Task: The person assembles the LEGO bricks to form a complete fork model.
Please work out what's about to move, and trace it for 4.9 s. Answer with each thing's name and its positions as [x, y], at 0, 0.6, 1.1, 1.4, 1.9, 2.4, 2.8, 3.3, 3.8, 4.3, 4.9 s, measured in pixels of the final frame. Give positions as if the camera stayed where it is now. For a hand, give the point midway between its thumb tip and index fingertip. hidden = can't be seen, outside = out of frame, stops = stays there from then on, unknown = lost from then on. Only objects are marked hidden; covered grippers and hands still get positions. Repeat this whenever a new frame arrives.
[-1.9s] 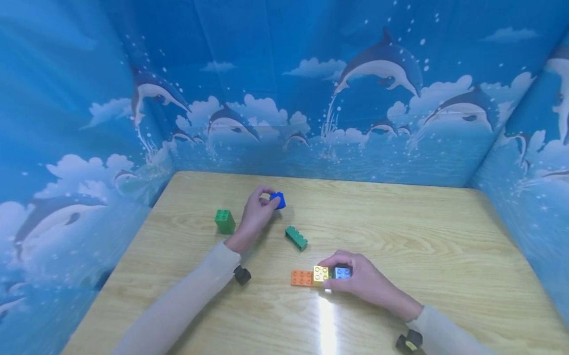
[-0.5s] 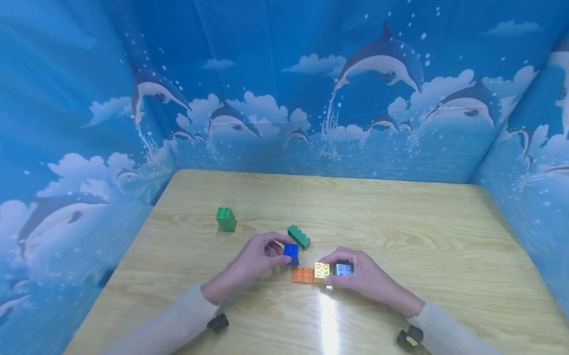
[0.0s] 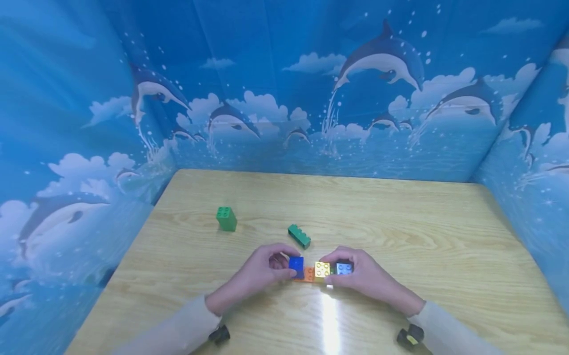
flat dark green rectangular brick: [300, 236] [300, 236] [300, 236] [300, 236] [300, 236] [300, 236] [300, 236] [299, 239] [298, 238] [301, 236] [312, 239]
left hand: [297, 266] [301, 267] [302, 272] [302, 272] [302, 269] [284, 229] [293, 223] [295, 230] [294, 227] [296, 236] [306, 240]

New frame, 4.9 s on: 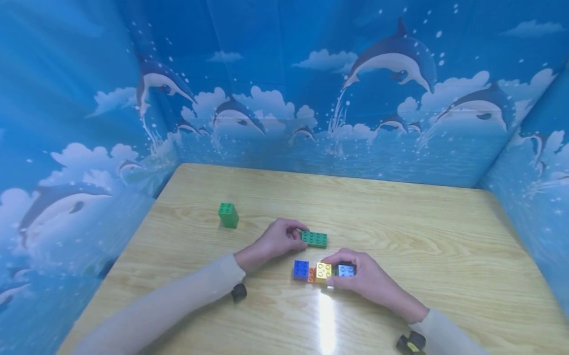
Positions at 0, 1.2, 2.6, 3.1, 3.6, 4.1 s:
dark blue square brick: [301, 269] [301, 269] [300, 269] [300, 268] [300, 256] [300, 238]
assembly of yellow and light blue bricks on orange and lime plates: [324, 272] [324, 272] [323, 273] [323, 271] [322, 260] [322, 242]
left hand: [308, 239] [311, 238] [303, 273] [300, 271] [299, 257] [298, 240]
right hand: [323, 272] [322, 272] [342, 278] [342, 274] [344, 264] [343, 247]

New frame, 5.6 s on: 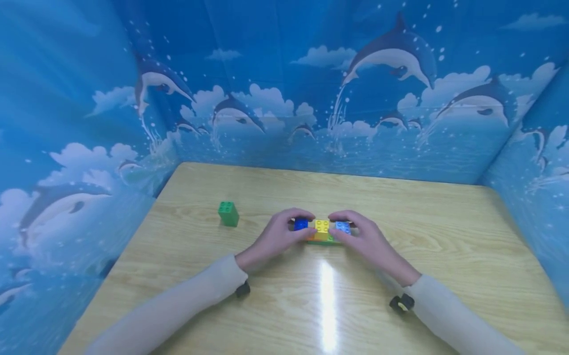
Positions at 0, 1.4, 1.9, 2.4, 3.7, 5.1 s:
tall green brick: [229, 213] [229, 213] [229, 213] [229, 213] [229, 213] [250, 230]
left hand: [315, 224] [318, 228] [316, 226] [294, 226] [225, 210] [248, 231]

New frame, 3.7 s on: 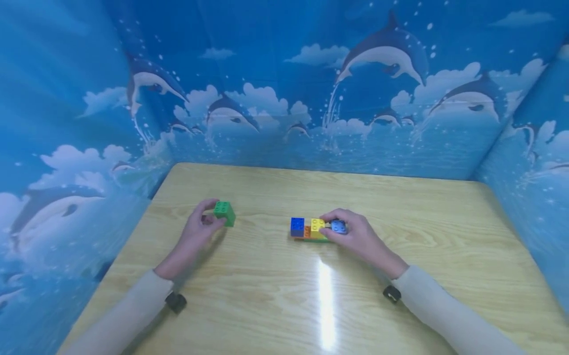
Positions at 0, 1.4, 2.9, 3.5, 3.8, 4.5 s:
tall green brick: [225, 213] [246, 230] [317, 256] stops
left hand: [221, 210] [244, 231] [312, 259] [317, 258] [315, 257] [301, 255]

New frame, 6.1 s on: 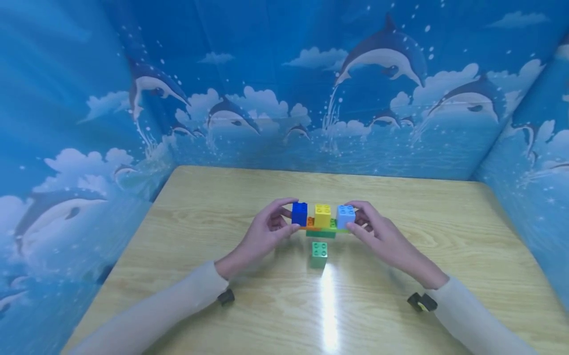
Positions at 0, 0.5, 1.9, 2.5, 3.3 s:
dark blue square brick: [300, 214] [298, 227] [297, 237] [297, 238] [302, 226]
flat dark green rectangular brick: [321, 234] [321, 246] [321, 255] [321, 254] [326, 248]
tall green brick: [319, 254] [319, 254] [319, 254] [319, 254] [323, 268]
assembly of yellow and light blue bricks on orange and lime plates: [323, 217] [322, 229] [322, 240] [322, 240] [327, 228]
left hand: [297, 214] [295, 228] [294, 240] [294, 240] [300, 228]
right hand: [345, 216] [346, 226] [347, 240] [346, 241] [355, 232]

